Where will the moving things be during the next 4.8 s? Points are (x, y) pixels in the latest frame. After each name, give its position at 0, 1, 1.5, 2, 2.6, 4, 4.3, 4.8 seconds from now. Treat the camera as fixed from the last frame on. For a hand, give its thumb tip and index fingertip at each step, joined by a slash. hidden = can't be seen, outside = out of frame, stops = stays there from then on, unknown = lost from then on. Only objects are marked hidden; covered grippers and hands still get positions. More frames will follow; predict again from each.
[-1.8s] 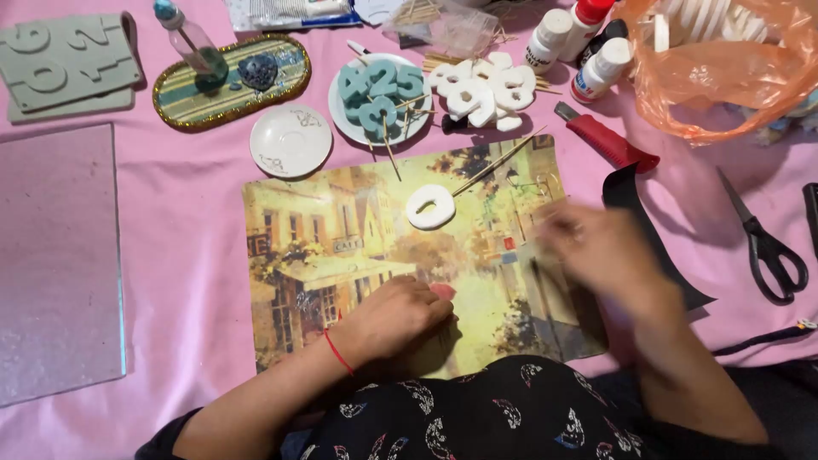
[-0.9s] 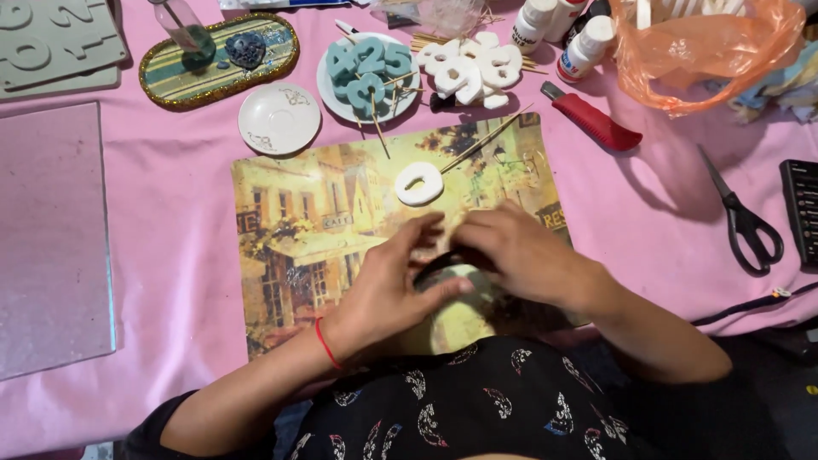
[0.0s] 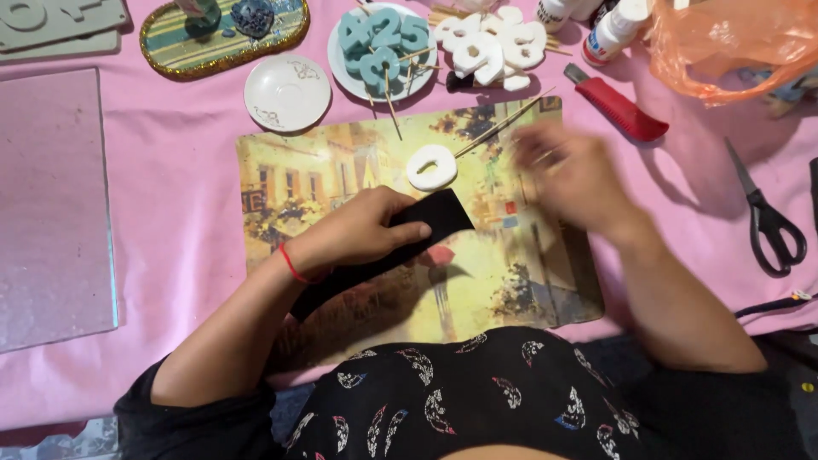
long black sandpaper strip: (381, 256) (364, 251) (348, 252) (344, 238) (357, 223) (370, 242) stops
black-handled scissors: (759, 207) (759, 207) (754, 249) (694, 244) (438, 252) (443, 246) stops
left hand: (422, 232)/(421, 237) (392, 226)/(383, 239) (382, 223)/(377, 232) (383, 214)/(380, 225) (393, 198)/(384, 208) (419, 211)/(413, 222) (419, 212)/(412, 222) (427, 217)/(413, 229)
right hand: (523, 166)/(511, 137) (736, 242)/(745, 217) (750, 281)/(771, 252) (718, 250)/(668, 244) (444, 295)/(441, 269) (446, 288)/(452, 273) (446, 284)/(456, 281) (448, 281)/(460, 281)

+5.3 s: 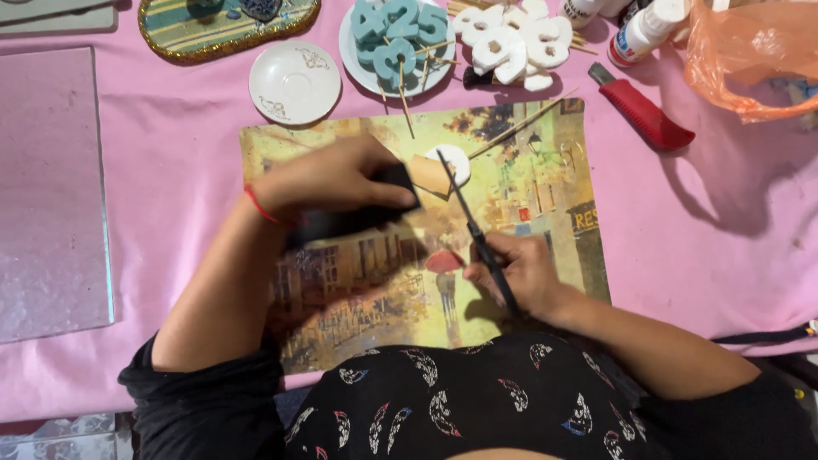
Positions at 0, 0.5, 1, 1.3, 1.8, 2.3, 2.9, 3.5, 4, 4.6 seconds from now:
long black sandpaper strip: (351, 217) (321, 151) stops
black-handled scissors: (478, 236) (626, 211) (646, 191) stops
white number zero figure: (450, 165) (450, 165) (450, 165) (454, 158) (477, 160) (462, 192) (458, 217) (468, 202) (449, 199) (470, 218)
long wooden skewer: (519, 125) (519, 125) (519, 125) (526, 116) (522, 80) (474, 86) (518, 151) (541, 126) (504, 138) (504, 138)
small black and tan sandpaper piece: (429, 176) (429, 176) (435, 187) (438, 194) (444, 207) (550, 169) (481, 220) (482, 217) (477, 227) (501, 173)
left hand: (406, 202)/(397, 203) (412, 139)/(415, 110) (445, 167)/(448, 134) (436, 179)/(447, 139) (457, 192)/(454, 168) (454, 195)/(456, 189) (468, 240)/(465, 227) (472, 230)/(464, 205) (450, 218)/(442, 184) (452, 197)/(464, 211)
right hand: (456, 267)/(473, 269) (644, 252)/(652, 209) (488, 222)/(485, 208) (423, 208)/(443, 175) (450, 210)/(458, 196) (571, 158)/(582, 150) (496, 199)/(466, 184) (496, 151)/(496, 164) (454, 243)/(468, 217) (510, 177)/(498, 163)

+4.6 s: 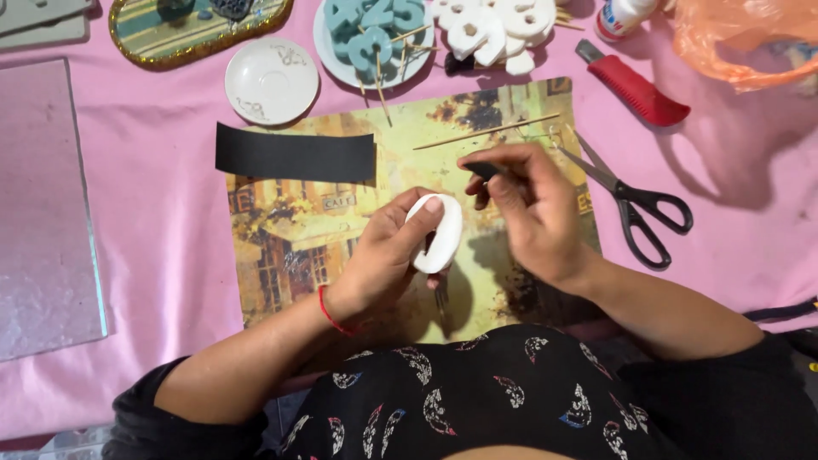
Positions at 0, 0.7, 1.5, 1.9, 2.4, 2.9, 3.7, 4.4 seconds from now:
white number zero figure: (435, 233) (435, 242) (430, 233) (435, 243) (434, 248) (434, 250) (429, 241) (431, 240)
small black and tan sandpaper piece: (482, 170) (472, 204) (461, 240) (461, 239) (461, 237) (471, 227) (468, 210) (466, 215)
left hand: (433, 196)/(449, 209) (432, 206)/(445, 225) (430, 199)/(441, 218) (425, 199)/(441, 219) (426, 207)/(445, 229) (422, 211)/(439, 229) (421, 205)/(432, 226) (418, 193)/(432, 221)
right hand: (492, 174)/(480, 158) (481, 207)/(472, 164) (456, 234)/(439, 222) (487, 234)/(452, 192) (471, 247)/(449, 213) (464, 219)/(448, 195) (467, 230)/(452, 187) (458, 209)/(444, 197)

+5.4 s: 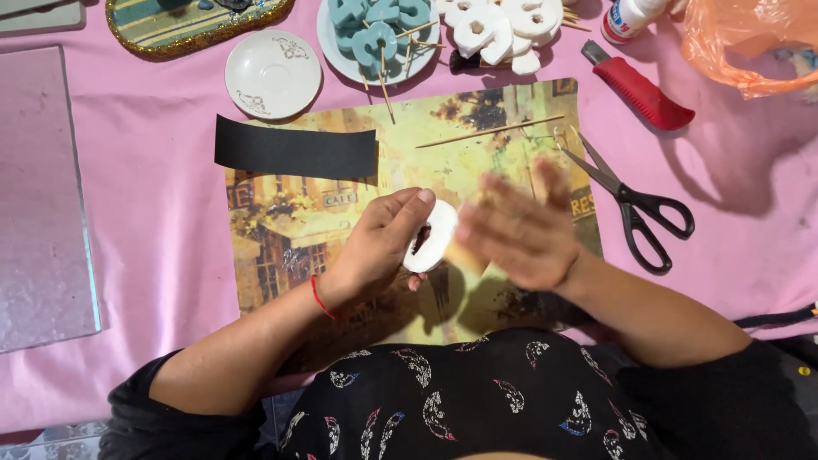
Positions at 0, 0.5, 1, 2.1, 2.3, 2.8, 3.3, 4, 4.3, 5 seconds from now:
white number zero figure: (431, 235) (432, 239) (434, 242) (411, 207) (410, 197) (400, 185) (415, 201) (429, 206) (432, 211) (435, 224)
small black and tan sandpaper piece: (468, 253) (475, 205) (472, 242) (447, 207) (469, 204) (467, 188) (448, 192) (473, 172) (467, 176) (461, 184)
left hand: (427, 189)/(440, 221) (429, 196)/(447, 225) (435, 199)/(447, 240) (431, 208)/(418, 191) (410, 188)/(394, 179) (391, 175)/(376, 173) (437, 206)/(405, 192) (440, 217)/(430, 219) (443, 224)/(427, 225) (450, 242)/(432, 238)
right hand: (470, 234)/(455, 216) (491, 184)/(468, 161) (459, 260)/(453, 187) (476, 221)/(454, 211) (499, 215)/(479, 203) (492, 210)/(474, 195) (486, 199)/(465, 180) (491, 193)/(478, 177) (488, 193)/(480, 171) (492, 211)/(476, 184)

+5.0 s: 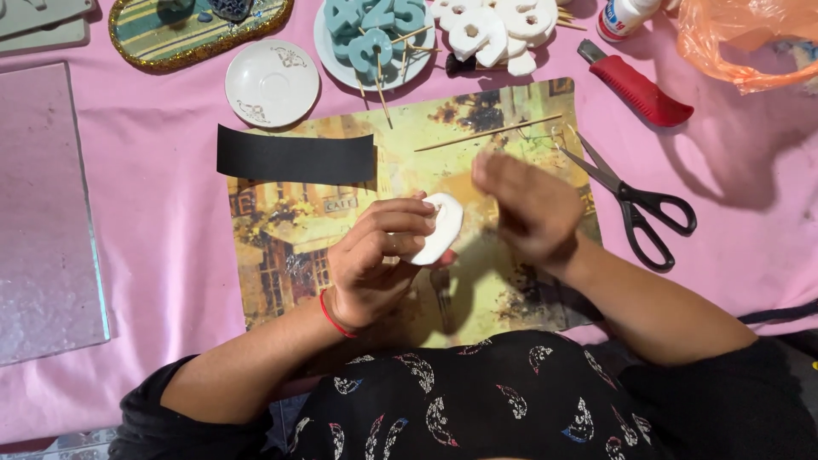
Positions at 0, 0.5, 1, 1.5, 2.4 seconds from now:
white number zero figure: (433, 229) (435, 231) (419, 224) (431, 231) (416, 216)
small black and tan sandpaper piece: (460, 188) (470, 195) (460, 208) (480, 176) (471, 254)
left hand: (448, 246)/(430, 242) (443, 247)/(425, 246) (435, 229)/(399, 226) (434, 221)/(408, 222) (412, 209)/(404, 203)
right hand: (492, 213)/(475, 187) (492, 216)/(481, 186) (487, 215)/(469, 201) (506, 179)/(483, 176) (502, 246)/(485, 235)

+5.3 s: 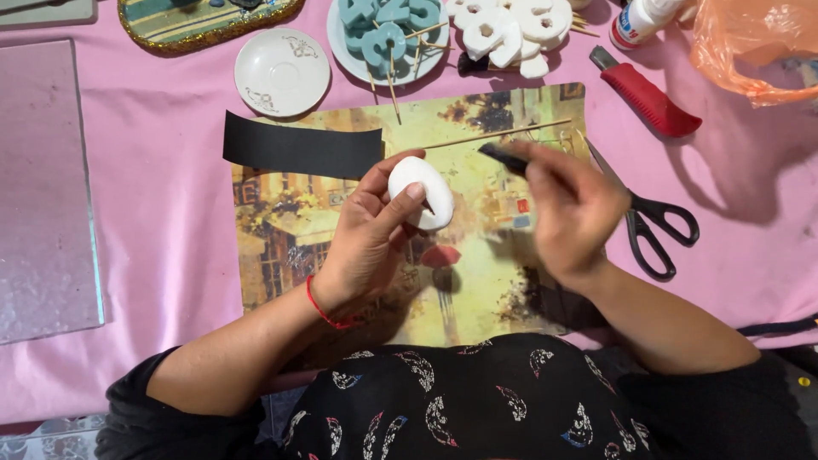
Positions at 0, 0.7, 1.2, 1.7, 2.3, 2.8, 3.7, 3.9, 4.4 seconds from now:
white number zero figure: (421, 193) (440, 220) (438, 220) (422, 205) (429, 204) (434, 210) (433, 231) (439, 230) (440, 238)
small black and tan sandpaper piece: (502, 157) (467, 192) (464, 196) (487, 204) (463, 164) (505, 159) (477, 274) (504, 231) (500, 269)
left hand: (420, 184)/(416, 158) (451, 213)/(443, 201) (443, 200)/(450, 198) (417, 188)/(425, 185) (437, 190)/(443, 186) (445, 195)/(451, 190) (448, 207)/(450, 214) (444, 208)/(447, 214) (448, 220)/(452, 224)
right hand: (527, 170)/(527, 191) (491, 215)/(488, 205) (472, 213)/(474, 194) (505, 195)/(512, 186) (457, 178)/(458, 135) (488, 172)/(494, 125) (467, 247)/(458, 252) (503, 231)/(487, 195) (494, 248)/(481, 235)

